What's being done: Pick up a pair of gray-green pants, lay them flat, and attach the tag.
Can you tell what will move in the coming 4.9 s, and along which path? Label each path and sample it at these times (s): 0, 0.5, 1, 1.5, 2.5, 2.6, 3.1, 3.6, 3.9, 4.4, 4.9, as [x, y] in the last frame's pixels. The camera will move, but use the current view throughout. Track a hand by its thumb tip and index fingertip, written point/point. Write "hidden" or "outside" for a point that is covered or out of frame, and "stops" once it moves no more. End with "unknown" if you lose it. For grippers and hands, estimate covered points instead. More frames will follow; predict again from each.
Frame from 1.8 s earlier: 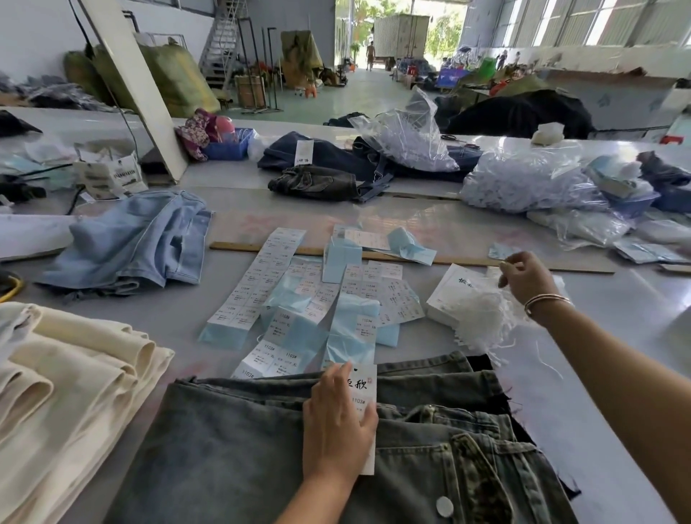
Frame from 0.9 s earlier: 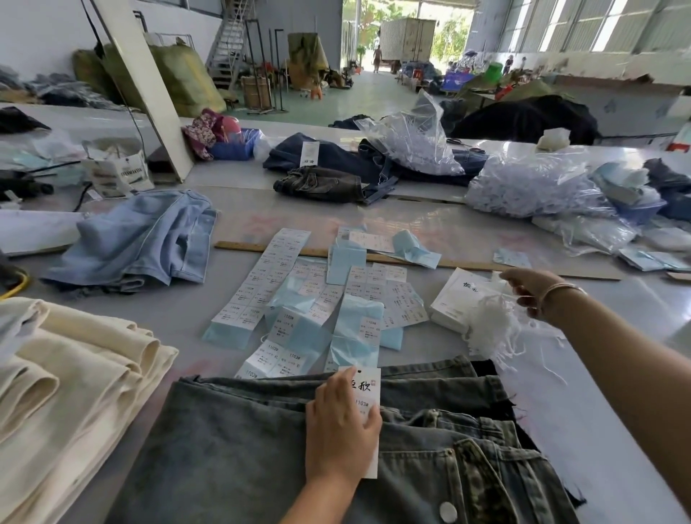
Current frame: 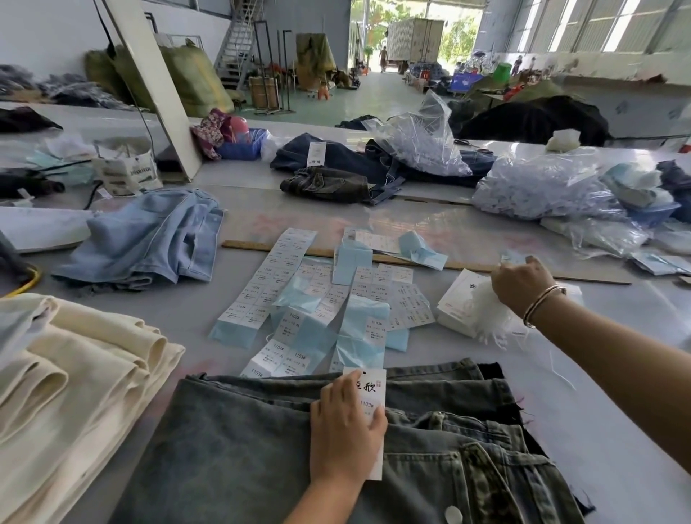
white hang tag: [369, 423] [368, 423] [310, 415] [293, 425] [315, 437] [316, 437] [312, 439] [332, 447] [341, 442] [362, 454] [416, 478]
white tag string: hidden [462, 276] [441, 440] hidden hidden hidden [377, 426] [417, 405] [404, 412] [417, 418] [473, 429]
left hand: [383, 430]/[362, 389] [379, 405]/[358, 373] [328, 434]/[354, 396] [346, 420]/[350, 393] [346, 416]/[371, 406] [339, 412]/[368, 409] [356, 400]/[361, 408] [418, 392]/[421, 396] [390, 387]/[396, 399] [396, 389]/[401, 398] [473, 416]/[479, 421]
right hand: [525, 290]/[518, 289] [471, 275]/[465, 281] [451, 415]/[464, 435] [397, 398]/[401, 401] [366, 418]/[366, 414] [364, 419]/[366, 416] [363, 428]/[369, 389] [415, 411]/[405, 402] [413, 424]/[410, 407] [447, 419]/[446, 416] [474, 431]/[454, 438]

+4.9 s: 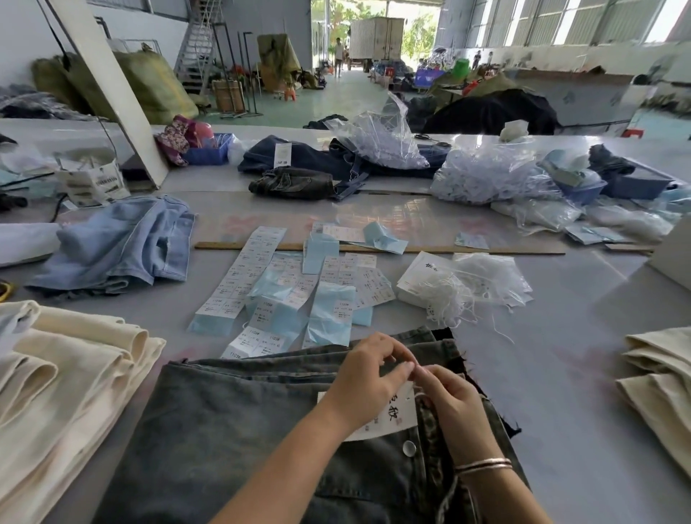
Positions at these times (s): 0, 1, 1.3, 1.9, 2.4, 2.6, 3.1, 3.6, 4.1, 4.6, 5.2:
white hang tag: [369, 414] [424, 442] [418, 444] [421, 447] [415, 451] [413, 453] [416, 444] [413, 444] [405, 434] [410, 410] [386, 452]
white tag string: [413, 371] [457, 379] [449, 378] [442, 387] [437, 395] [438, 396] [455, 394] [456, 397] [436, 382] [415, 366] [396, 376]
left hand: [414, 361]/[417, 363] [447, 377]/[453, 377] [442, 373]/[448, 374] [435, 366]/[442, 371] [433, 377]/[441, 377] [432, 371]/[436, 374] [439, 377]/[443, 380] [438, 380]/[440, 382] [434, 390]/[438, 385] [409, 350]/[414, 352] [398, 364]/[403, 367]
right hand: [413, 370]/[399, 380] [457, 387]/[451, 386] [452, 392]/[448, 386] [444, 389]/[436, 380] [436, 404]/[433, 393] [450, 399]/[433, 384] [504, 422]/[484, 423] [480, 444]/[456, 440] [417, 416]/[414, 395] [441, 373]/[437, 371] [398, 400]/[400, 402]

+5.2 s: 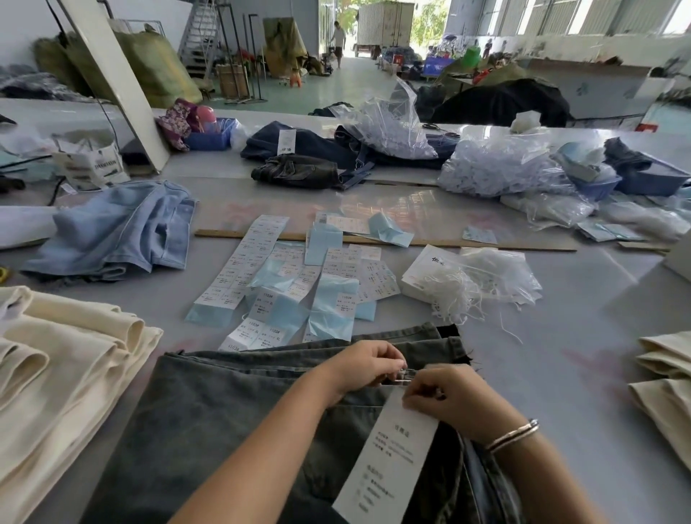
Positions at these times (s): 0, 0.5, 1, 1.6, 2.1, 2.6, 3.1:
white hang tag: [389, 456] [428, 455] [424, 455] [418, 452] [413, 446] [412, 451] [413, 453]
white tag string: [402, 376] [438, 378] [435, 380] [432, 382] [431, 380] [430, 379] [438, 390]
left hand: [403, 362]/[408, 366] [431, 379]/[433, 380] [435, 376]/[435, 382] [434, 382]/[435, 379] [429, 381]/[431, 379] [420, 370]/[414, 353] [173, 415]/[134, 422]
right hand: [402, 400]/[404, 402] [439, 370]/[431, 371] [435, 374]/[427, 375] [431, 376]/[425, 376] [428, 379]/[422, 381] [441, 382]/[434, 375] [441, 356]/[425, 350]

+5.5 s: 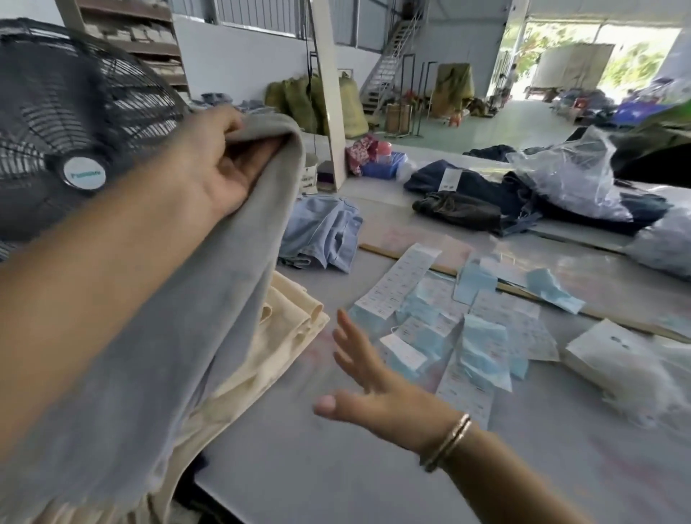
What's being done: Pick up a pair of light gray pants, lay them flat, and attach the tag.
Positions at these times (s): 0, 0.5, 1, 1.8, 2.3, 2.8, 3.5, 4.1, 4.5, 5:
light gray pants: [162, 335] [503, 323] [457, 464] [470, 441] [525, 478] [569, 507] [563, 501] [563, 502] [561, 501] [568, 507]
right hand: [305, 409]/[330, 299] [535, 391]/[525, 372] [523, 413]/[523, 396] [627, 384]/[550, 417] unknown

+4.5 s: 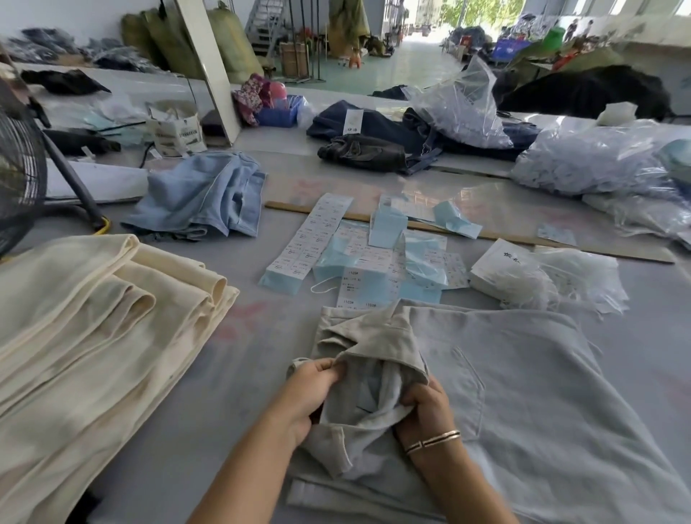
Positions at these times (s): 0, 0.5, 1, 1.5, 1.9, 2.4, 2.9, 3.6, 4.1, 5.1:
left hand: [345, 369]/[357, 376] [283, 362]/[276, 346] [339, 384]/[346, 375] [347, 399]/[344, 382] [368, 398]/[367, 391] [351, 391]/[350, 415] [344, 405]/[352, 428] [310, 305]/[339, 299] [438, 396]/[426, 357] [434, 387]/[428, 366]
right hand: [396, 399]/[390, 362] [426, 356]/[412, 339] [325, 376]/[371, 308] [409, 427]/[426, 364] [397, 418]/[405, 400] [394, 409]/[385, 382] [393, 399]/[370, 364] [368, 410]/[361, 347] [476, 281]/[472, 277] [487, 261]/[488, 268]

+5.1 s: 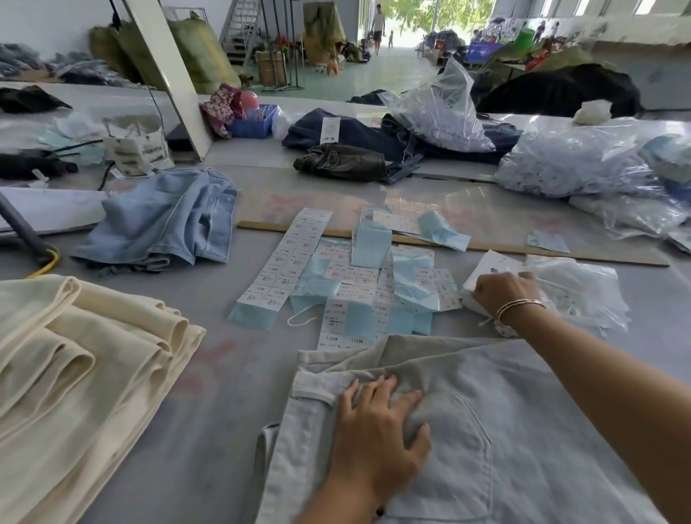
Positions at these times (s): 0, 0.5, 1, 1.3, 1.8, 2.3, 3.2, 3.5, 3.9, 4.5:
bundle of white strings: [518, 314] [518, 314] [518, 314] [518, 314] [518, 314] [518, 314] [518, 314] [518, 314] [518, 314] [532, 304]
white hang tag: [491, 270] [372, 358] [396, 397] [396, 399] [401, 402] [405, 399] [407, 419] [411, 425] [404, 425] [430, 440]
small white sticker: hidden hidden hidden hidden hidden [403, 303] [402, 388] [402, 393] [394, 398] hidden
left hand: [431, 439]/[422, 408] [362, 337]/[372, 345] [384, 355]/[378, 361] [381, 359]/[381, 361] [381, 367]/[382, 367] [383, 368]/[384, 356] [374, 379]/[393, 375] [378, 379]/[396, 374] [387, 373]/[395, 373] [407, 401]/[411, 378]
right hand: [479, 279]/[480, 285] [373, 396]/[383, 393] [379, 321]/[376, 319] [386, 319]/[382, 318] [378, 321]/[377, 320] [400, 300]/[397, 304] [416, 407]/[406, 393] [410, 413]/[396, 401] [394, 451]/[381, 429] [482, 308]/[479, 305]

